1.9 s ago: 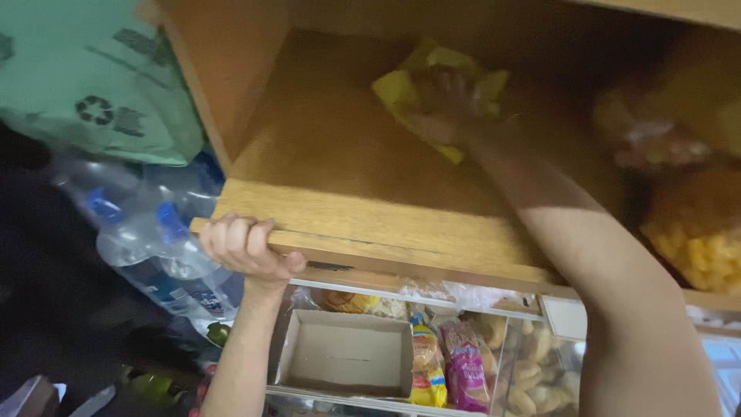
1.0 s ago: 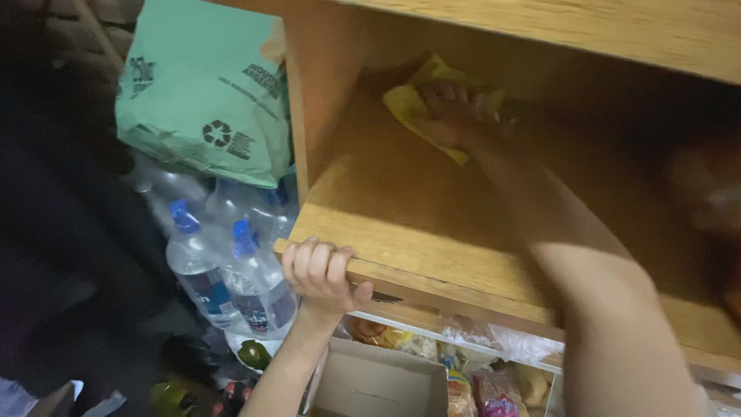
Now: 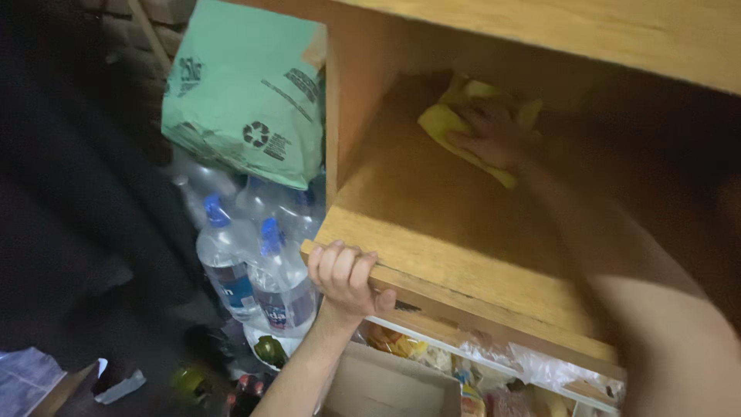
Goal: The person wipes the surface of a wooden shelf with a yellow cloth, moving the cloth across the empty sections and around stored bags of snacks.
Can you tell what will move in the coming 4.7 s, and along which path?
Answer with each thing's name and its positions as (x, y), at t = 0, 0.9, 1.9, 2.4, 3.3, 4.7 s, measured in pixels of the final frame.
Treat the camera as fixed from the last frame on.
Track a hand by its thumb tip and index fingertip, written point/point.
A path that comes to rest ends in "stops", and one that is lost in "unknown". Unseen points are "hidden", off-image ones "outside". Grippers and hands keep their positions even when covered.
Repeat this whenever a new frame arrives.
yellow cloth: (479, 125) (408, 182) (475, 196) (486, 156) (560, 265) (512, 157)
left hand: (394, 300)/(372, 256) (393, 301)/(372, 251) (391, 305)/(368, 259) (391, 298)/(369, 257) (417, 255)/(406, 248) (550, 172)/(511, 138)
right hand: (445, 136)/(452, 111) (377, 212)/(362, 176) (460, 224)/(442, 186) (460, 169)/(470, 133) (709, 392)/(708, 348) outside

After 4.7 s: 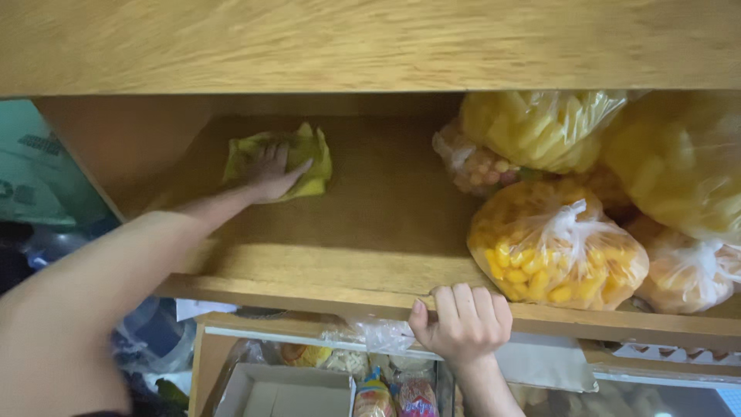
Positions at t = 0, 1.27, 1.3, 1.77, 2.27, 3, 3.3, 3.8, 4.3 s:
yellow cloth: (280, 162) (420, 159) (419, 159) (231, 145) (389, 216) (383, 218) (335, 237) (239, 237) (398, 246)
left hand: (319, 167)/(298, 147) (441, 179)/(442, 176) (449, 185)/(451, 178) (264, 150)/(259, 132) (405, 236)/(413, 193) (399, 226)/(413, 218) (351, 270)/(366, 226) (246, 273)/(271, 223) (388, 279)/(434, 249)
right hand: (419, 302)/(443, 308) (432, 304)/(457, 312) (431, 305)/(458, 314) (435, 301)/(456, 310) (436, 307)/(460, 315) (439, 309)/(464, 316) (444, 310)/(472, 323) (452, 307)/(463, 323) (453, 315)/(468, 330)

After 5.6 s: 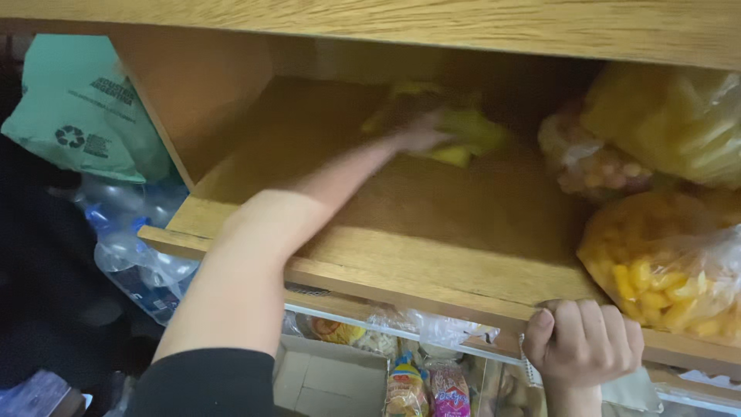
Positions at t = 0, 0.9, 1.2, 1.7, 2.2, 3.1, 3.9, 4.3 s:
yellow cloth: (438, 125) (258, 181) (255, 194) (319, 98) (487, 124) (293, 125) (468, 207) (420, 130)
left hand: (450, 144)/(462, 110) (280, 192)/(253, 147) (274, 214)/(254, 166) (358, 105)/(323, 110) (525, 131)/(521, 133) (310, 132)/(295, 104) (482, 236)/(476, 185) (448, 145)/(432, 111)
right hand: (552, 311)/(554, 327) (567, 313)/(559, 313) (571, 309)/(571, 320) (552, 309)/(546, 315) (555, 318)/(556, 328) (562, 315)/(564, 324) stops

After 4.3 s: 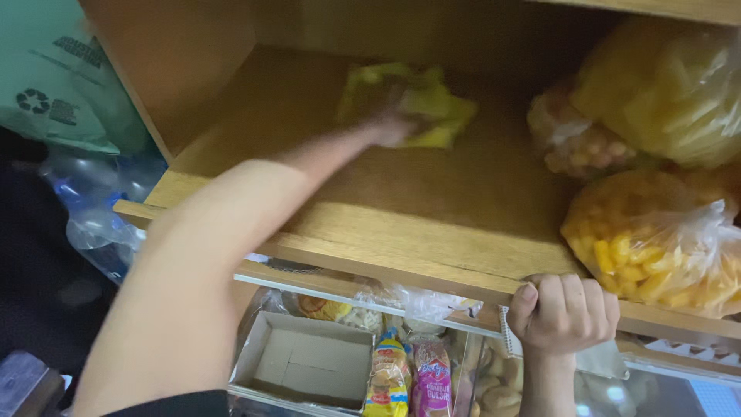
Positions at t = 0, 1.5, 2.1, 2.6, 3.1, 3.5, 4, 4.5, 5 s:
yellow cloth: (405, 107) (290, 71) (484, 113) (309, 65) (288, 80) (247, 150) (263, 131) (319, 79) (483, 128)
left hand: (434, 123)/(419, 87) (323, 82)/(320, 58) (526, 130)/(513, 82) (341, 82)/(320, 60) (304, 91)/(295, 58) (273, 162)/(255, 121) (287, 142)/(266, 105) (346, 97)/(366, 102) (510, 146)/(493, 109)
right hand: (537, 289)/(539, 300) (538, 288)/(536, 296) (544, 289)/(540, 301) (544, 291)/(541, 297) (548, 296)/(546, 303) (555, 292)/(552, 307) (558, 290)/(554, 303) (562, 310)/(555, 320) (549, 309)/(555, 310)

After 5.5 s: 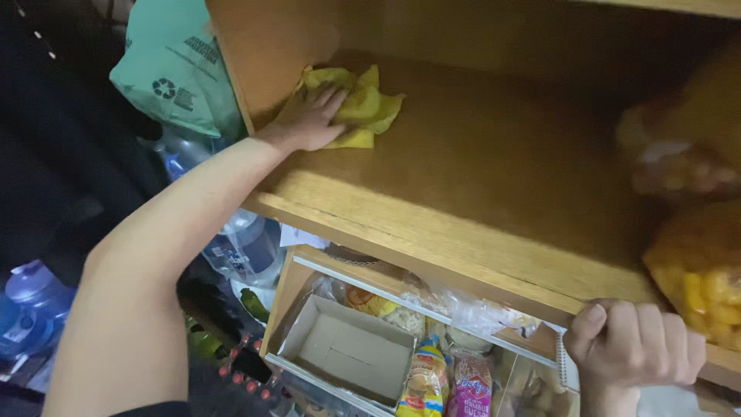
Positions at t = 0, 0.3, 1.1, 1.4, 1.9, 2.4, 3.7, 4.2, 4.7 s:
yellow cloth: (345, 108) (468, 148) (391, 189) (330, 170) (539, 228) (328, 169) (479, 102) (349, 105) (345, 173)
left hand: (353, 122)/(349, 88) (484, 172)/(490, 132) (395, 225)/(406, 171) (340, 206)/(344, 154) (535, 279)/(555, 218) (309, 203)/(352, 155) (503, 116)/(487, 94) (369, 113)/(359, 80) (365, 203)/(363, 152)
right hand: (603, 305)/(605, 323) (609, 307)/(612, 328) (622, 315)/(618, 340) (634, 320)/(619, 329) (619, 319)/(625, 341) (627, 320)/(622, 337) (611, 324)/(609, 335) (615, 320)/(614, 335) (614, 319)/(612, 343)

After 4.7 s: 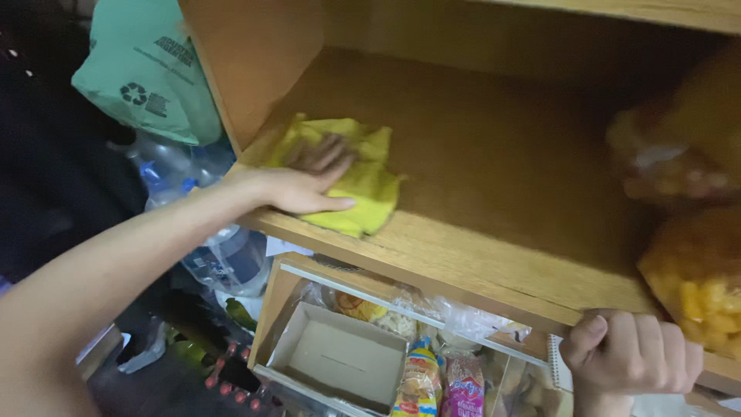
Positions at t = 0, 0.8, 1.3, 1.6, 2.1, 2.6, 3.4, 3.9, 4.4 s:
yellow cloth: (336, 174) (441, 93) (506, 102) (546, 121) (370, 78) (505, 132) (540, 157) (387, 104) (464, 163)
left hand: (358, 204)/(353, 152) (481, 100)/(483, 78) (516, 130)/(499, 124) (585, 132)/(575, 118) (404, 99)/(397, 71) (530, 162)/(525, 114) (563, 183)/(553, 136) (419, 120)/(405, 76) (489, 199)/(496, 150)
right hand: (609, 316)/(606, 339) (617, 327)/(610, 336) (620, 326)/(613, 337) (617, 332)/(618, 342) (627, 323)/(619, 336) (622, 334)/(623, 350) (617, 330)/(616, 338) (620, 320)/(619, 336) (630, 337)/(623, 344)

